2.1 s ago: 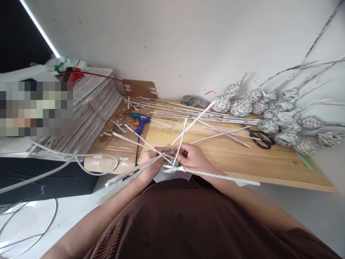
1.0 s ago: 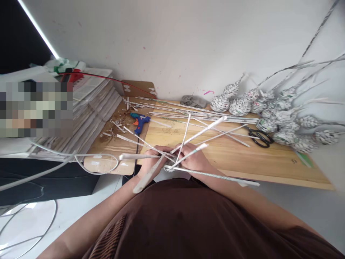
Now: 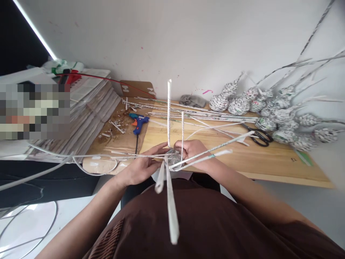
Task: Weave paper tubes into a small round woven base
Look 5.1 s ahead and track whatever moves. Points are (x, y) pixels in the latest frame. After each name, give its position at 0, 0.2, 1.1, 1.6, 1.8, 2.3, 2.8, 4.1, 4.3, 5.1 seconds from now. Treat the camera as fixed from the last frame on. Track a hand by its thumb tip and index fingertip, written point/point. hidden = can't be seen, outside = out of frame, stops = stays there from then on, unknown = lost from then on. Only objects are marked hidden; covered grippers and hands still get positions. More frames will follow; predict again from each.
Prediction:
left hand: (165, 165)/(168, 144) (165, 159)/(166, 149) (172, 156)/(169, 152) (172, 153)/(168, 154) (170, 153)/(170, 150) (172, 155)/(169, 154) (168, 152)/(170, 151) (171, 155)/(175, 153) stops
right hand: (180, 153)/(178, 155) (179, 151)/(178, 156) (177, 155)/(175, 157) (176, 160)/(177, 160) (179, 157)/(177, 157) (175, 161)/(174, 159) (177, 147)/(179, 148) (208, 122)/(205, 122) (187, 134)/(187, 135) (182, 155)/(177, 151)

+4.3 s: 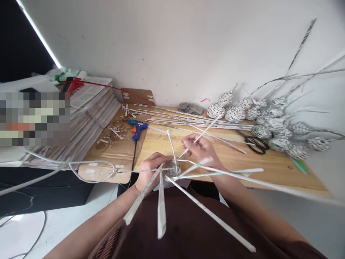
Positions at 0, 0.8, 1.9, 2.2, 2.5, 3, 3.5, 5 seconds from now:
left hand: (168, 162)/(173, 159) (170, 162)/(175, 161) (169, 161)/(170, 162) (168, 162)/(168, 154) (162, 160)/(165, 155) (169, 162)/(169, 163) stops
right hand: (185, 142)/(185, 143) (180, 162)/(176, 157) (177, 165)/(176, 164) (179, 164)/(176, 164) (177, 163)/(175, 163) (174, 163)/(172, 161) (174, 160)/(179, 169) (185, 145)/(184, 155)

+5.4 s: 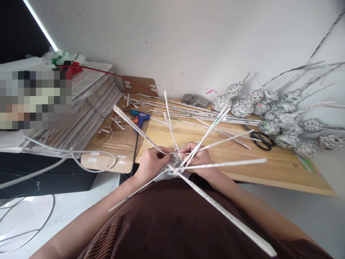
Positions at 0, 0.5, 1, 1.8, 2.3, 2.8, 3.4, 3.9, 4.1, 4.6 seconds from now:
woven paper-tube base with long spokes: (174, 165) (174, 164) (174, 166) (174, 166) (173, 167) (173, 165) (171, 167) (172, 157) (169, 160) (168, 163)
left hand: (170, 155)/(171, 154) (174, 153)/(173, 152) (173, 154)/(172, 154) (174, 156)/(175, 155) (176, 155)/(176, 155) (174, 151)/(173, 153) (173, 152)/(173, 154) (169, 144)/(169, 144) (170, 147)/(170, 148) (164, 150)/(169, 151)
right hand: (179, 156)/(182, 155) (180, 154)/(180, 152) (176, 157)/(179, 153) (179, 158)/(175, 154) (177, 158)/(172, 155) unknown

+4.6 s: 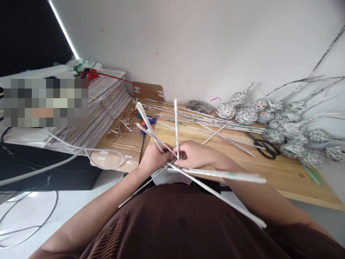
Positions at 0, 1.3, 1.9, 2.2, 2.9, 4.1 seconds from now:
woven paper-tube base with long spokes: (172, 165) (179, 162) (180, 164) (179, 163) (179, 164) (176, 166)
left hand: (169, 152)/(174, 154) (175, 151)/(175, 151) (177, 154)/(176, 154) stops
right hand: (176, 163)/(175, 163) (184, 147)/(184, 145) (188, 144)/(191, 145) (205, 147)/(197, 155) (187, 157)/(187, 158) (181, 158)/(182, 158)

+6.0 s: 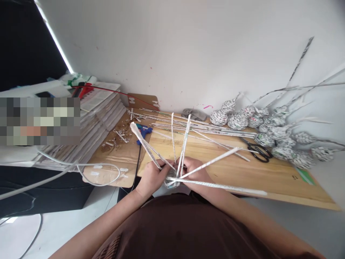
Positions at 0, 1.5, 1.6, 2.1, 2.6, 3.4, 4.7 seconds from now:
left hand: (172, 163)/(175, 163) (181, 171)/(182, 166) (180, 168)/(182, 164) (178, 165)/(175, 163) (177, 163)/(175, 160) (173, 161)/(171, 162) (171, 163)/(175, 164)
right hand: (180, 170)/(176, 170) (178, 167)/(179, 167) (178, 168)/(179, 167) (179, 166)/(177, 167) (181, 170)/(181, 172) (184, 173)/(178, 173) (184, 159)/(184, 157)

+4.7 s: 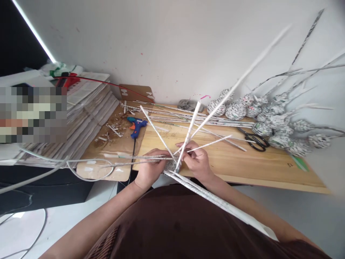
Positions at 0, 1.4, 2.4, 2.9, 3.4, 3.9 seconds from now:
woven paper-tube base with long spokes: (171, 167) (171, 167) (169, 168) (168, 168) (164, 164) (162, 166)
left hand: (167, 156)/(171, 156) (168, 157)/(169, 156) (168, 157)/(169, 155) (165, 157)/(168, 156) (161, 153)/(164, 151) (160, 151)/(161, 150)
right hand: (179, 152)/(179, 149) (176, 155)/(180, 158) (172, 155)/(173, 157) (172, 154)/(173, 158) (171, 159)/(171, 155) (165, 198)/(165, 184)

